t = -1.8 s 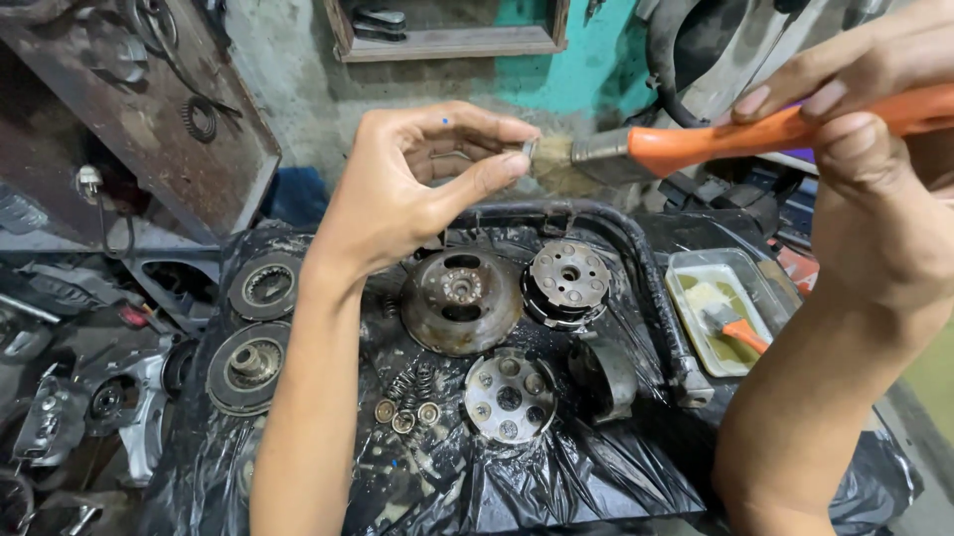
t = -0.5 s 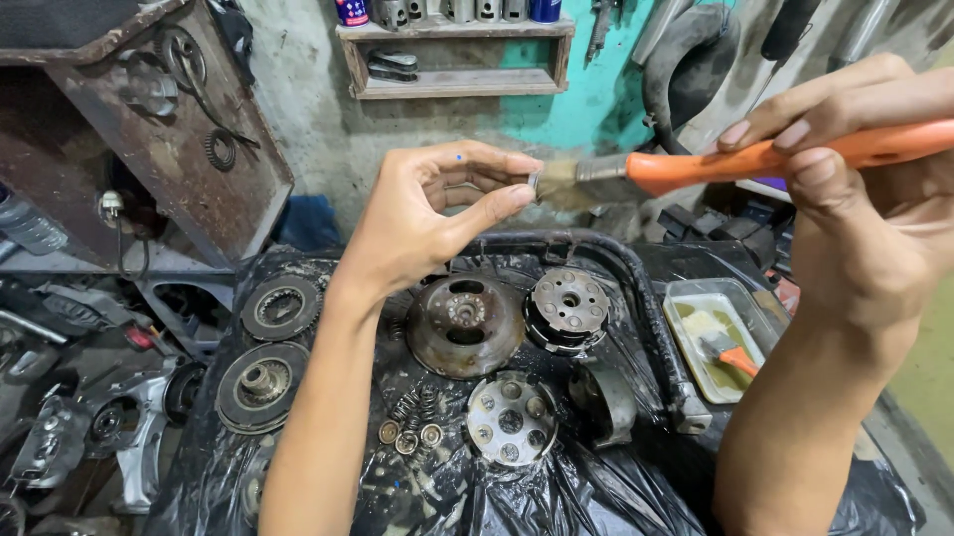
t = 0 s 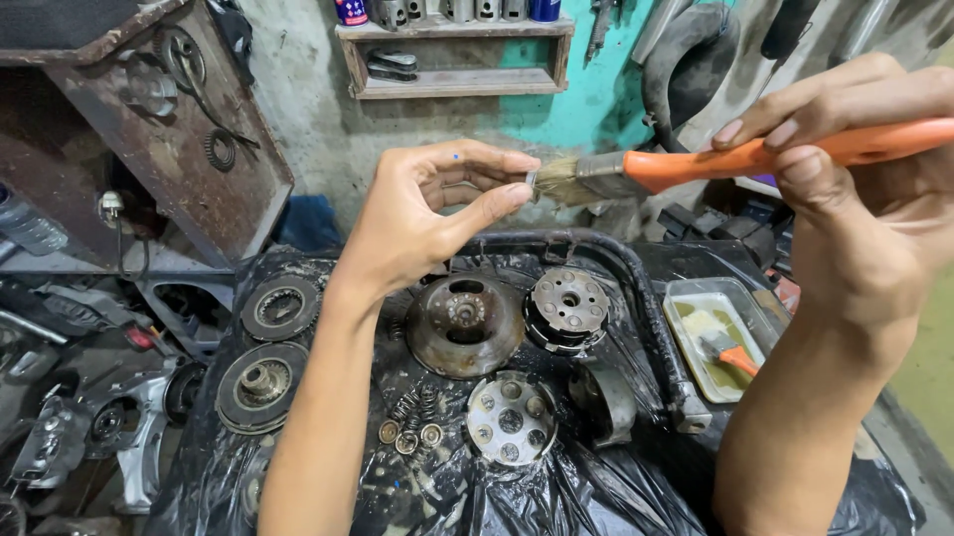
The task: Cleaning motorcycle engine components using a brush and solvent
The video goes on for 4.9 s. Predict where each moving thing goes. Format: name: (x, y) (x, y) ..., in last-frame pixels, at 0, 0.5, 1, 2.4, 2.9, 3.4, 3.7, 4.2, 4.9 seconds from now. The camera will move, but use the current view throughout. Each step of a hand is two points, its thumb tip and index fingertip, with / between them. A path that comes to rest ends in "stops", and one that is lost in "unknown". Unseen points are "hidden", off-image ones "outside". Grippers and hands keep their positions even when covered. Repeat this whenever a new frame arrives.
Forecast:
orange-handled paintbrush: (747, 159) (749, 159) (746, 162) (747, 166) (749, 181) (731, 185) (749, 168) (752, 176) (745, 179)
right hand: (808, 160)/(803, 142) (796, 161)/(809, 139) (786, 163)/(797, 142) (788, 163)/(795, 142) (791, 168)/(803, 156) (770, 186)/(773, 169) (780, 179)/(782, 162) (800, 175)/(798, 162) (775, 185)/(776, 171)

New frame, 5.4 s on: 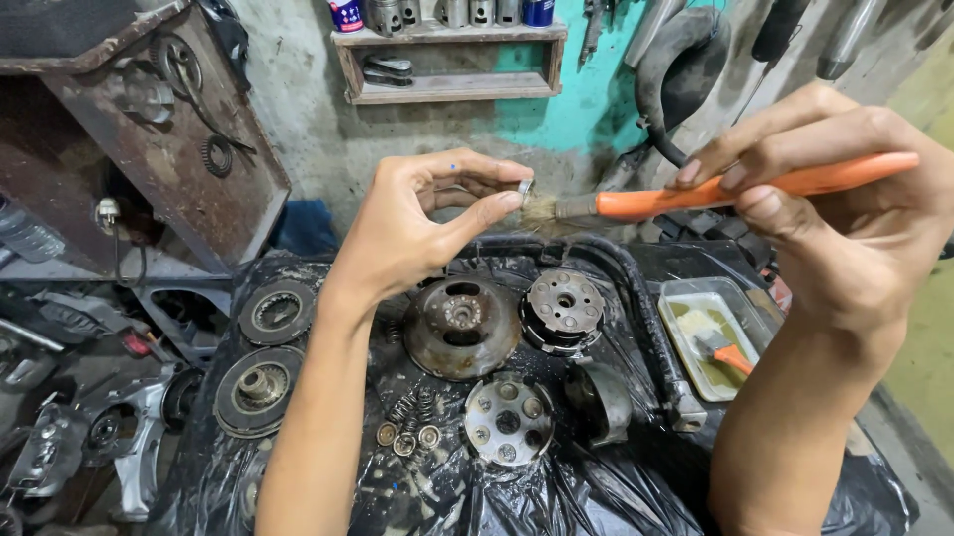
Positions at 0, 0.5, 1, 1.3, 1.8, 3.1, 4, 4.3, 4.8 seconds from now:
orange-handled paintbrush: (717, 192) (727, 178) (737, 168) (729, 182) (738, 178) (731, 171) stops
right hand: (746, 192)/(747, 174) (765, 178)/(764, 160) (771, 171)/(778, 150) (765, 184)/(767, 169) (782, 171)/(783, 157) (771, 164)/(767, 149) (779, 163)/(772, 152) (781, 160)/(771, 150) (787, 160)/(776, 150)

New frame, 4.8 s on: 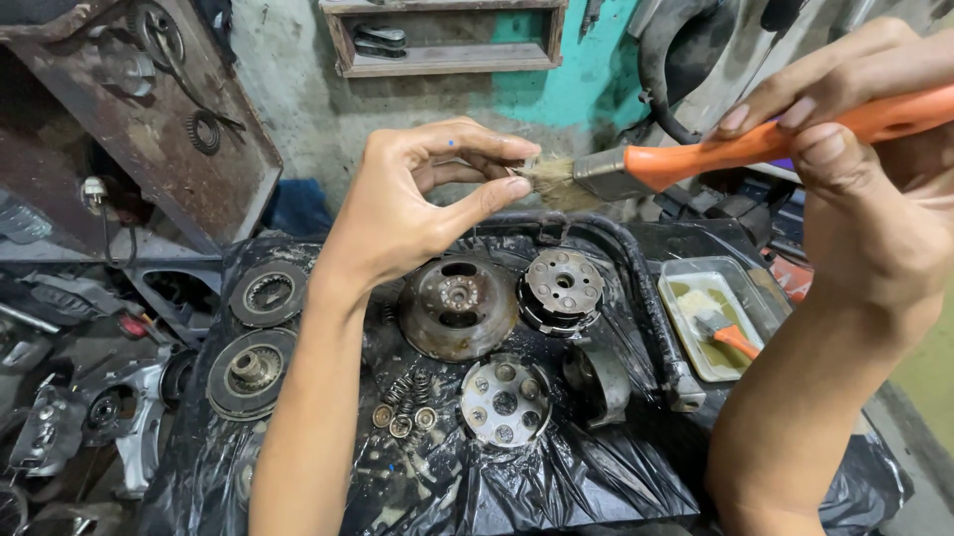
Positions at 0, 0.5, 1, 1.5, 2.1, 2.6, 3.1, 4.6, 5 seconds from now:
right hand: (809, 130)/(796, 120) (807, 131)/(787, 123) (813, 135)/(790, 127) (812, 128)/(789, 122) (809, 124)/(782, 120) (820, 127)/(788, 125) (822, 127)/(788, 128) (801, 138)/(797, 127) (837, 160)/(844, 176)

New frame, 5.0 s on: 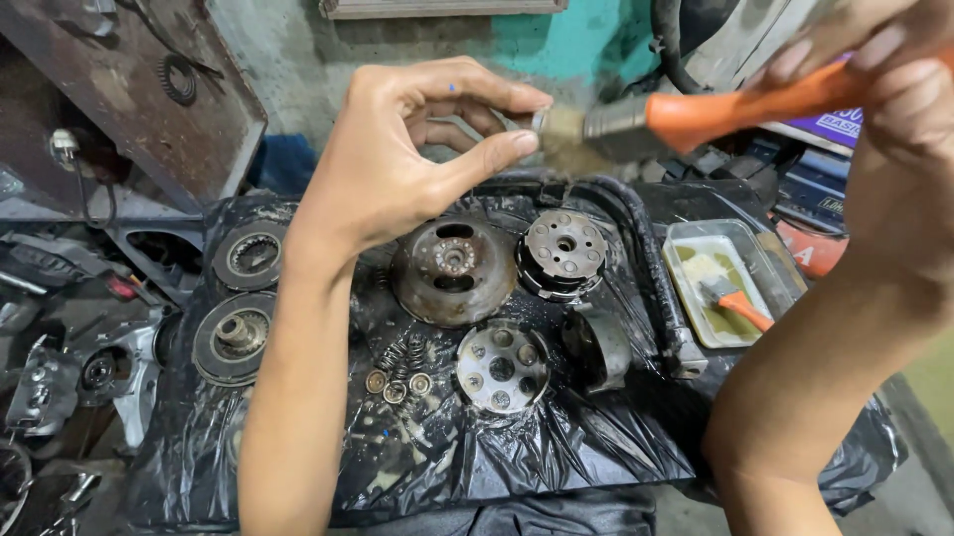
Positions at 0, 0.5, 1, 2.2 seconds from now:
orange-handled paintbrush: (772, 101) (772, 106) (771, 106) (781, 81)
right hand: (882, 109)/(887, 127) (866, 84)/(851, 83) (875, 108)/(882, 149) (894, 66)/(872, 47)

